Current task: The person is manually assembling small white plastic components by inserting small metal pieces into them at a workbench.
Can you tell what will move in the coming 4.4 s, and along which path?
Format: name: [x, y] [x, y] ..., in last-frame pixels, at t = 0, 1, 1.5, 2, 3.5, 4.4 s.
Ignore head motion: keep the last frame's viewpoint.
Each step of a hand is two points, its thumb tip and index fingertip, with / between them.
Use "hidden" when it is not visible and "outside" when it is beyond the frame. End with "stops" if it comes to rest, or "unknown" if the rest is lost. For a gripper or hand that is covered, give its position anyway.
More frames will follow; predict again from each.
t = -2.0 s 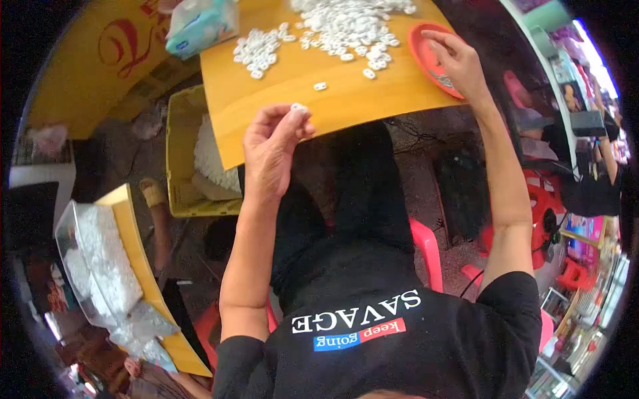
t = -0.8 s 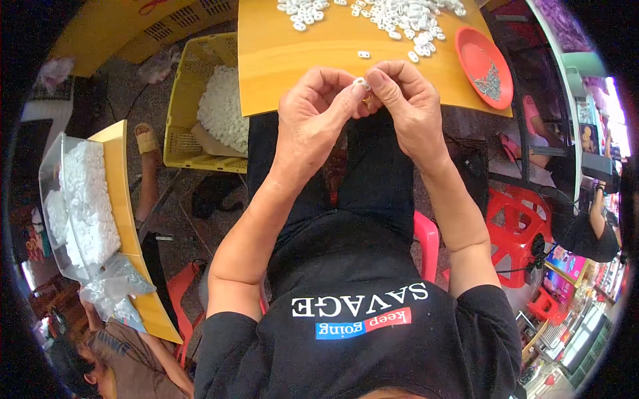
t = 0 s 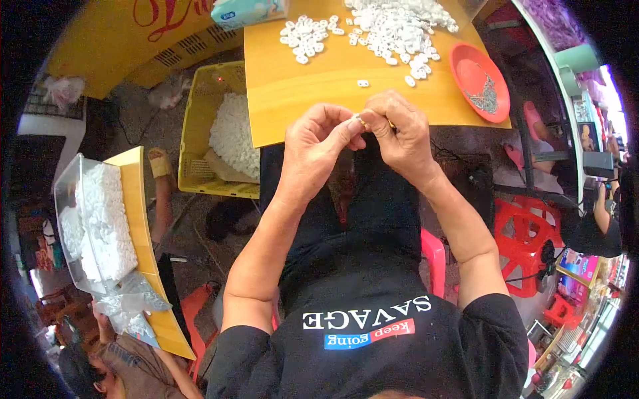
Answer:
white two-hole plastic piece: [357, 119] [290, 111] [285, 113] [302, 109] [330, 106] [297, 120]
white oval plastic shell: hidden hidden [304, 70] [315, 76] [334, 100] [299, 119]
left hand: [359, 123]/[356, 120] [290, 114]/[290, 113] [283, 115]/[285, 115] [302, 109]/[302, 110] [328, 106]/[329, 110] [298, 125]/[312, 115]
right hand: [362, 116]/[370, 116] [312, 64]/[312, 58] [307, 73]/[311, 68] [317, 77]/[318, 72] [342, 104]/[335, 97] [316, 119]/[314, 84]

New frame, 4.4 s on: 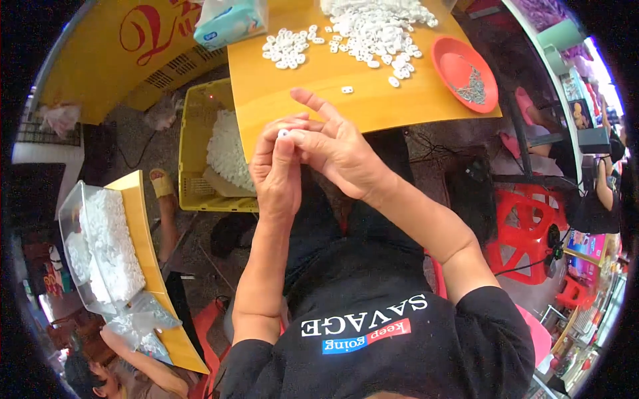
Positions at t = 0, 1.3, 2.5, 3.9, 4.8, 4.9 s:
white two-hole plastic piece: hidden [346, 67] [343, 108] [322, 115] stops
left hand: [285, 138]/[297, 127] [301, 136]/[293, 115] [338, 113]/[340, 104] [318, 116]/[318, 112] stops
right hand: [301, 131]/[298, 96] [352, 68]/[354, 63] [354, 112]/[350, 105] [459, 57]/[460, 54] stops

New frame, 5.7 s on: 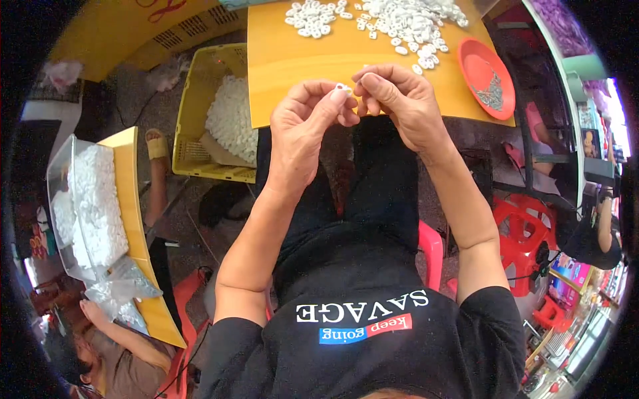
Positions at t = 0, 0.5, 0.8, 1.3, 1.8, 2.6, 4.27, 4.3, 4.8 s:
white two-hole plastic piece: [343, 89] [352, 96] [350, 97] [342, 93] [340, 97] [324, 98] [362, 99] [364, 99] [359, 97]
white oval plastic shell: [417, 69] [417, 69] [417, 69] [417, 69] [417, 69] [415, 69] [380, 89] stops
left hand: [338, 90]/[342, 90] [348, 97]/[349, 96] [350, 99]/[348, 97] [341, 96]/[343, 97] [337, 98]/[338, 98] [320, 99]/[323, 99] [359, 99]/[362, 95] [360, 100]/[363, 96] [356, 97]/[357, 97]
right hand: [370, 80]/[355, 78] [365, 88]/[355, 90] [361, 92]/[357, 91] [356, 93]/[361, 92] [351, 94]/[350, 98] [421, 67]/[426, 64] [384, 83]/[378, 74] [385, 82]/[378, 73] [388, 88]/[374, 73]

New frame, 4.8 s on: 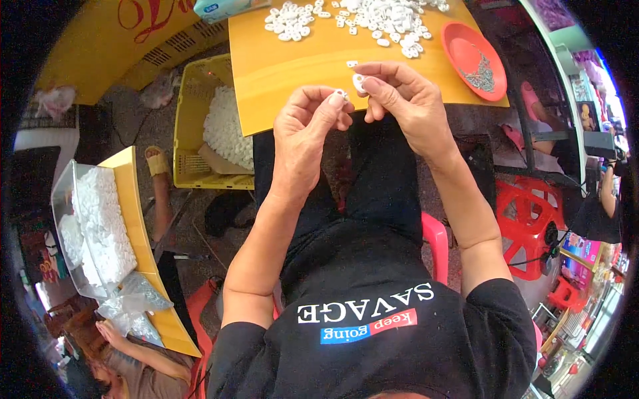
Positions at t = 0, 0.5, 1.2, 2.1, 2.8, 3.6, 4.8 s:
white two-hole plastic piece: [341, 95] [339, 96] [339, 95] [306, 114] hidden hidden hidden
white oval plastic shell: [359, 83] [352, 89] [344, 93] [312, 111] hidden hidden hidden
left hand: [338, 95]/[340, 95] [338, 97]/[338, 99] [335, 98]/[337, 100] [306, 117]/[324, 102] [214, 117]/[205, 105] [261, 115]/[254, 100] [344, 96]/[342, 88]
right hand: [369, 82]/[355, 69] [362, 89]/[349, 77] [352, 95]/[341, 83] [320, 112]/[318, 68] [384, 33]/[382, 30] [355, 36]/[357, 35] [355, 85]/[349, 81]

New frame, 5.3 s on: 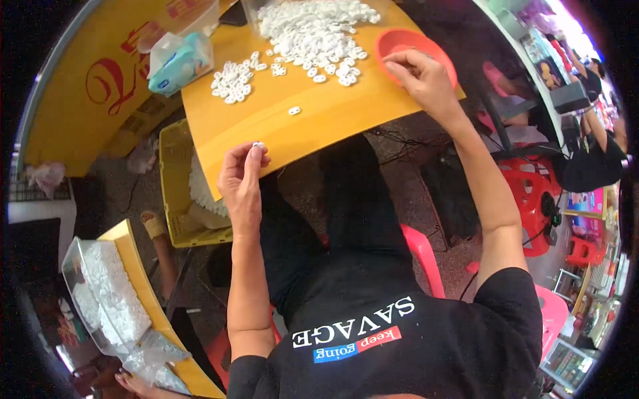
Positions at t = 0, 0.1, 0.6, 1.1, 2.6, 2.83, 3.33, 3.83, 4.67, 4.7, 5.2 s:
white two-hole plastic piece: [258, 146] [259, 143] [260, 146] [261, 148] [262, 149] [263, 148] [263, 147] [265, 147] [270, 143] [271, 144] [280, 146]
left hand: [257, 148]/[259, 144] [255, 147]/[257, 144] [258, 149]/[258, 145] [258, 150]/[259, 146] [259, 151]/[259, 147] [260, 150]/[261, 147] [260, 150]/[261, 146] [261, 150]/[262, 146] [267, 148]/[271, 144] [268, 148]/[272, 145] [277, 151]/[279, 149]
right hand: [387, 67]/[384, 61] [371, 79]/[369, 74] [427, 39]/[427, 37] [409, 45]/[412, 43] [392, 63]/[390, 57] [391, 64]/[389, 58] [389, 58]/[390, 55] [391, 50]/[393, 45] [285, 128]/[282, 132] [285, 128]/[282, 133] [284, 136]/[283, 142]

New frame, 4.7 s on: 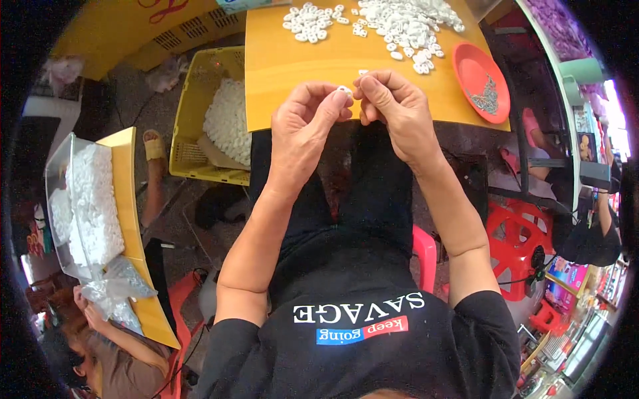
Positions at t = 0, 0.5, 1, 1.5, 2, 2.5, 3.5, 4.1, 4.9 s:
white two-hole plastic piece: [343, 91] [352, 97] [346, 92] [348, 94] [340, 95] [343, 96] [347, 100] [336, 96] [325, 93]
left hand: [340, 94]/[342, 93] [350, 99]/[349, 99] [347, 94]/[347, 96] [348, 95]/[347, 100] [338, 92]/[336, 97] [342, 95]/[338, 99] [344, 101]/[342, 104] [334, 97]/[333, 100] [322, 92]/[325, 94]
right hand: [366, 81]/[356, 85] [364, 89]/[355, 95] [354, 88]/[353, 94] [357, 93]/[361, 96] [357, 88]/[361, 86] [352, 95]/[357, 100] [354, 97]/[357, 104] [398, 56]/[399, 55] [399, 52]/[402, 52]

